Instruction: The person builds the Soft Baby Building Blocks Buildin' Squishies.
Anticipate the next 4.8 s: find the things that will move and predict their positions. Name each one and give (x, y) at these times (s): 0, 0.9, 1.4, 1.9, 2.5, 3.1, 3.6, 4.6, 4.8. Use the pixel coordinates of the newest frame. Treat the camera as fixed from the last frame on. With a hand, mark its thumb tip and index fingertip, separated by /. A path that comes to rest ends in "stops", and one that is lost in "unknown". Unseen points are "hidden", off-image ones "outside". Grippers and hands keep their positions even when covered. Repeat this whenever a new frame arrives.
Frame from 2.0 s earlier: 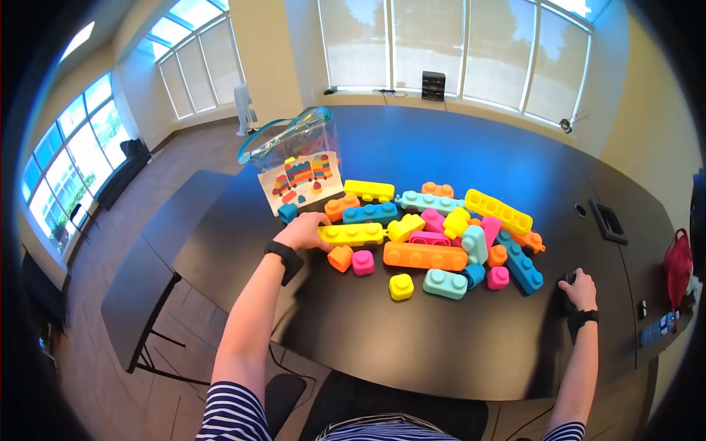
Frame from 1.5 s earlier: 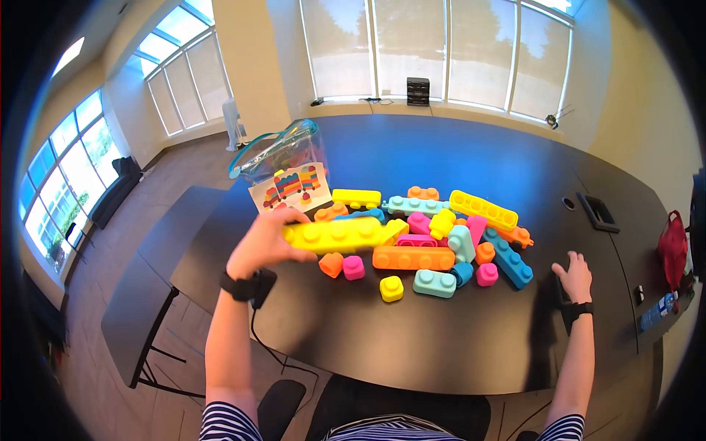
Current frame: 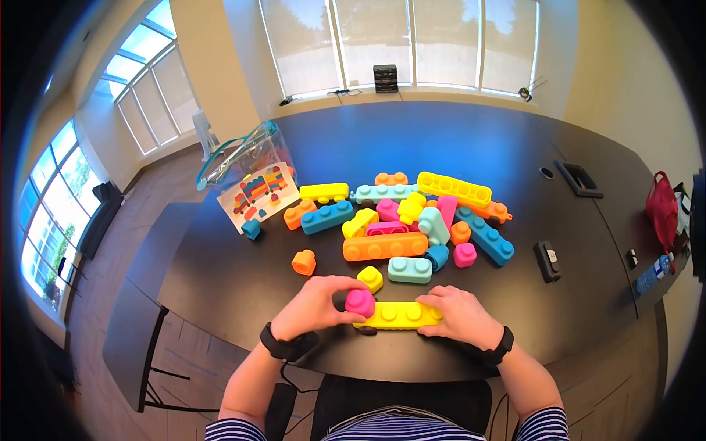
yellow wheeled base: (397, 316) (402, 317) (395, 315) (397, 316) (397, 317) (397, 315) (389, 325) (405, 326) (410, 325)
small pink block: (360, 303) (360, 311) (355, 311) (355, 312) (356, 313) (356, 311) (358, 311) (378, 312) (383, 312)
pink three-stud block: (387, 209) (387, 209) (387, 209) (387, 209) (386, 209) (412, 271) (402, 308) (422, 310) (427, 309)
left hand: (363, 320)/(365, 288) (365, 327)/(366, 298) (362, 330)/(359, 297) (361, 330)/(361, 299) (365, 330)/(362, 299) (363, 330)/(362, 297) (365, 332)/(364, 297) (363, 293)/(356, 272) (375, 294)/(360, 273)
right hand: (423, 331)/(421, 302) (420, 277)/(419, 255) (442, 208)/(433, 199) (427, 193)/(428, 180) (394, 215)/(394, 205) (419, 289)/(406, 254) (407, 321)/(394, 296) (425, 320)/(413, 298) (429, 318)/(419, 299)

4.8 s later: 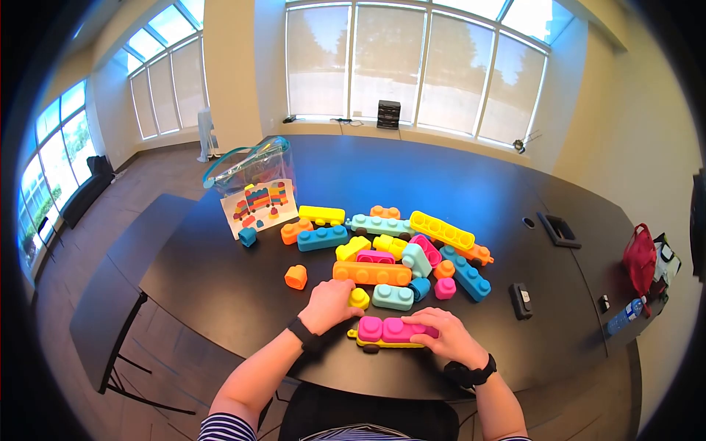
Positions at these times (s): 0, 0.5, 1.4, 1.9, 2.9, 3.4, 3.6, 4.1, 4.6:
yellow wheeled base: (393, 343) (390, 343) (370, 343) (374, 343) (374, 343) (371, 342) (371, 342) (370, 342) (355, 342)
small pink block: (370, 329) (363, 332) (342, 326) (339, 326) (339, 326) (335, 324) (337, 324) (336, 323) (324, 322)
pink three-stud block: (409, 330) (404, 331) (385, 327) (391, 329) (382, 338) (378, 337) (379, 337) (376, 337) (367, 337)
small yellow block: (359, 299) (375, 314) (361, 321) (360, 321) (359, 321) (355, 319) (355, 320) (354, 319) (349, 320)
light blue two-stud block: (393, 297) (393, 297) (393, 297) (391, 296) (395, 322) (391, 322) (392, 323) (387, 323) (383, 322)
left hand: (361, 313)/(349, 293) (373, 331)/(380, 298) (359, 335)/(368, 307) (348, 348)/(349, 310) (350, 346)/(353, 312) (359, 338)/(353, 309) (359, 338)/(353, 310) (357, 337)/(350, 311) (310, 283)/(296, 254)
right hand: (410, 338)/(403, 320) (405, 340)/(397, 319) (379, 340)/(377, 303) (397, 308)/(394, 286) (402, 336)/(396, 308) (396, 336)/(391, 309) (394, 335)/(390, 306) (386, 333)/(380, 306) (382, 331)/(379, 304)

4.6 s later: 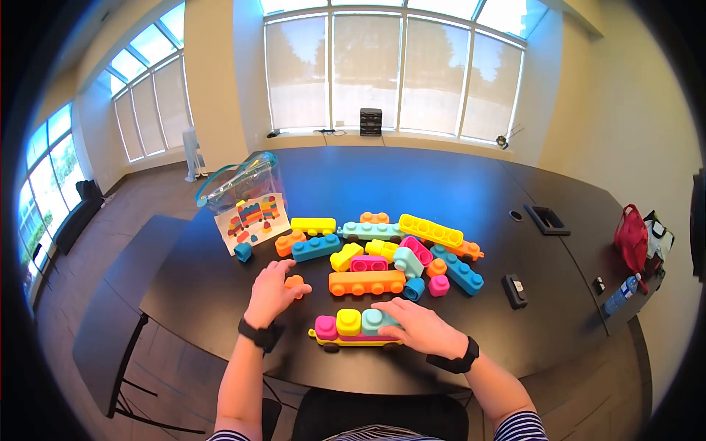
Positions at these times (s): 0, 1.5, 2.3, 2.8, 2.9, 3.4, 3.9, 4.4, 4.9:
yellow wheeled base: (356, 343) (370, 339) (373, 341) (373, 342) (374, 341) (372, 343) (367, 343) (376, 338) (375, 336)
small pink block: (325, 326) hidden hidden hidden hidden hidden (333, 327) (343, 325) (342, 325)
pink three-stud block: (367, 337) (378, 337) (383, 337) (383, 337) (385, 336) (383, 336) (377, 337) (386, 334) (384, 333)
small yellow block: (349, 322) (354, 319) (355, 321) (354, 321) (355, 320) (354, 320) (355, 321) (367, 319) (366, 319)
light blue two-stud block: (382, 322) (394, 321) (394, 322) (394, 321) (394, 326) (391, 330) (389, 330) (399, 328) (396, 328)
small orange block: (295, 287) (375, 314) (375, 315) (374, 315) (375, 314) (374, 314) (382, 313) (393, 313) (390, 313)
small orange block: (436, 268) (436, 268) (434, 268) (417, 290) (407, 307) (400, 312) (407, 311) (418, 310) (416, 310)
small teal block: (243, 251) (243, 251) (243, 251) (243, 251) (243, 251) (243, 251) (243, 251) (251, 251) (284, 256)
orange two-stud block: (290, 243) (290, 243) (290, 243) (290, 243) (290, 243) (290, 243) (290, 243) (290, 243) (304, 236)
teal three-stud block: (316, 247) (316, 247) (316, 247) (316, 247) (316, 247) (316, 247) (316, 247) (316, 247) (331, 243)
left hand: (308, 291)/(292, 264) (376, 332)/(389, 300) (378, 333)/(390, 295) (376, 333)/(388, 291) (377, 334)/(388, 291) (376, 334)/(387, 292) (343, 297)/(340, 254) (257, 262)/(246, 242) (311, 264)/(300, 230)
right hand: (381, 330)/(376, 305) (390, 337)/(388, 307) (432, 272)/(436, 259) (420, 303)/(413, 277) (406, 317)/(400, 289) (401, 325)/(395, 300) (404, 326)/(401, 299) (414, 325)/(411, 298) (412, 326)/(409, 299)

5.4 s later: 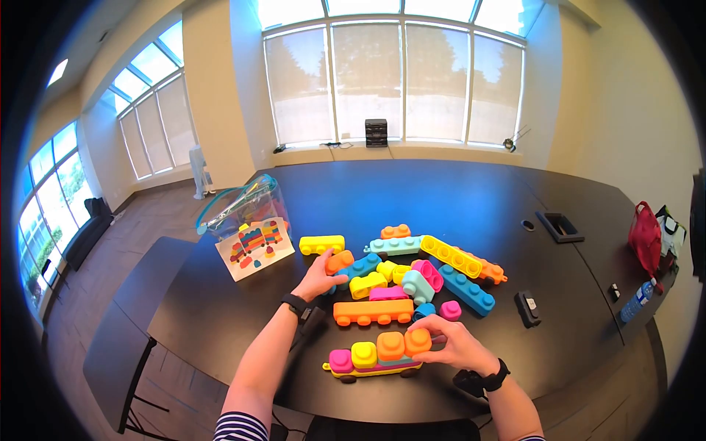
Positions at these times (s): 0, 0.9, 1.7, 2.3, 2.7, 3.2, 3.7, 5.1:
yellow wheeled base: (374, 372) (371, 376) (279, 335) (284, 292) (317, 266) (329, 261) stops
small pink block: (340, 359) hidden hidden hidden hidden hidden (302, 255) (302, 255)
pink three-stud block: (385, 366) (378, 369) (284, 333) (291, 283) (326, 257) (336, 252) stops
small yellow block: (364, 354) (350, 357) (253, 325) (267, 280) (305, 250) (316, 242) stops
light blue two-stud block: (397, 362) (385, 364) (285, 327) (292, 274) (329, 248) (342, 242) stops
small orange block: (390, 345) (373, 349) (266, 312) (277, 263) (317, 236) (331, 229) stops
small orange block: (417, 342) (401, 346) (287, 305) (294, 254) (334, 230) (348, 225) stops
small teal block: (330, 288) (326, 305) stops
orange two-stud block: (339, 261) (332, 282) stops
teal three-stud block: (360, 268) (362, 285) stops
yellow three-stud block: (322, 244) (322, 244) (317, 245) (341, 262) (396, 249) (421, 255) (448, 261) (444, 255)
left hand: (348, 280)/(334, 248) (358, 377)/(355, 343) (269, 341)/(258, 316) (281, 296)/(268, 279) (315, 267)/(303, 251) (328, 243)/(309, 217) (389, 256)/(383, 235) (345, 263)/(342, 239)
right hand: (413, 360)/(410, 330) (405, 368)/(400, 326) (324, 247)/(320, 236) (357, 257)/(342, 251) (405, 255)/(394, 235) (436, 264)/(431, 245) (446, 266)/(448, 255) (459, 247)/(456, 245)

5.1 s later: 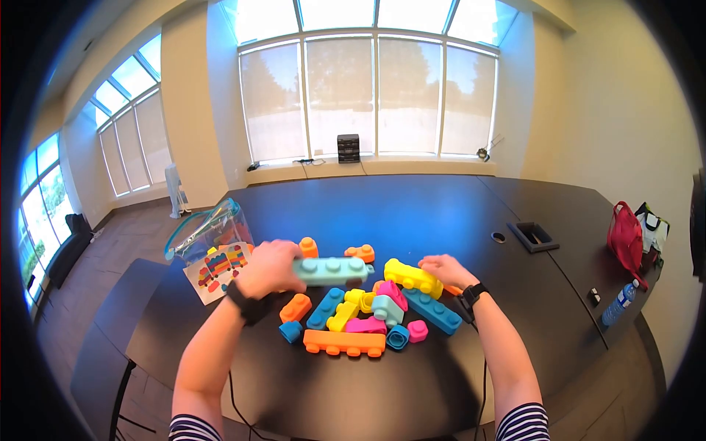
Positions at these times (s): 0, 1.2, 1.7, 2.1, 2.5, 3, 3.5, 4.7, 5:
small teal block: (290, 331) (290, 331) (290, 331) (290, 331) (290, 331) (290, 331) (290, 331) (303, 371) (302, 378)
light blue wheeled base: (329, 271) (339, 385) (338, 384) (338, 386) (335, 389) (333, 396) (329, 398) (339, 396) (336, 396)
long orange four-stud block: (344, 343) (341, 340) (351, 353) (350, 352) (339, 368) (335, 381) (335, 381) (344, 382) (342, 381)
left hand: (301, 289)/(298, 265) (317, 400)/(313, 366) (316, 400)/(310, 366) (316, 402)/(311, 367) (316, 402)/(307, 367) (316, 402)/(308, 369) (315, 394)/(313, 366) (305, 386)/(307, 356) (309, 390)/(311, 365)
right hand: (422, 266)/(419, 264) (366, 351)/(357, 335) (369, 348)/(361, 338) (364, 365)/(355, 341) (361, 384)/(345, 363) (355, 395)/(338, 386) (354, 395)/(337, 385) (366, 394)/(364, 369) (366, 393)/(364, 369)

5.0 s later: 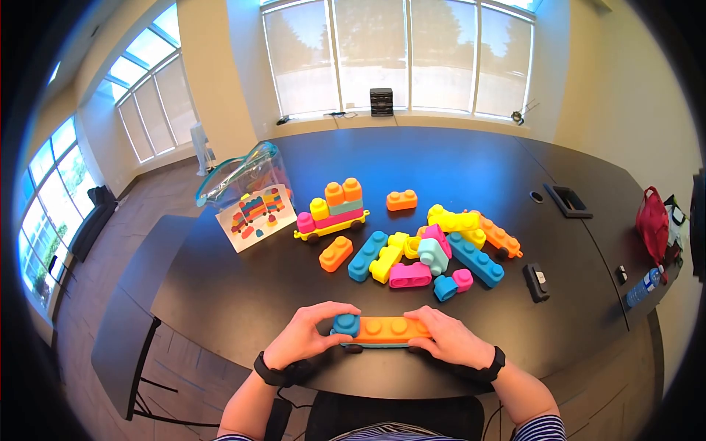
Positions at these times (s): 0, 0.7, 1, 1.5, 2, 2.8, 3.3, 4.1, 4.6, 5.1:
yellow three-stud block: (453, 219) (453, 219) (453, 219) (449, 219) (404, 300) (390, 322) (384, 322) (386, 321) (387, 321) (370, 333)
long orange four-stud block: (385, 330) (383, 330) (381, 329) (380, 330) (384, 329) (379, 337) (374, 338) stops
pink two-stud block: (409, 275) (409, 275) (409, 275) (409, 275) (409, 275) (409, 275) (409, 275) (407, 275) (410, 292) (346, 312)
left hand: (352, 339)/(357, 310) (349, 337)/(353, 311) (347, 338)/(351, 311) (347, 338)/(350, 311) (351, 338)/(350, 310) (350, 339)/(350, 310) (343, 338)/(343, 310) stops
right hand: (410, 343)/(409, 316) (408, 342)/(408, 316) (416, 327)/(411, 307) (466, 226)/(455, 214) (437, 312)/(414, 281) (422, 331)/(394, 309) (415, 331)/(387, 308) (411, 285)/(404, 264) (411, 307)/(400, 279) (346, 326)/(331, 290)

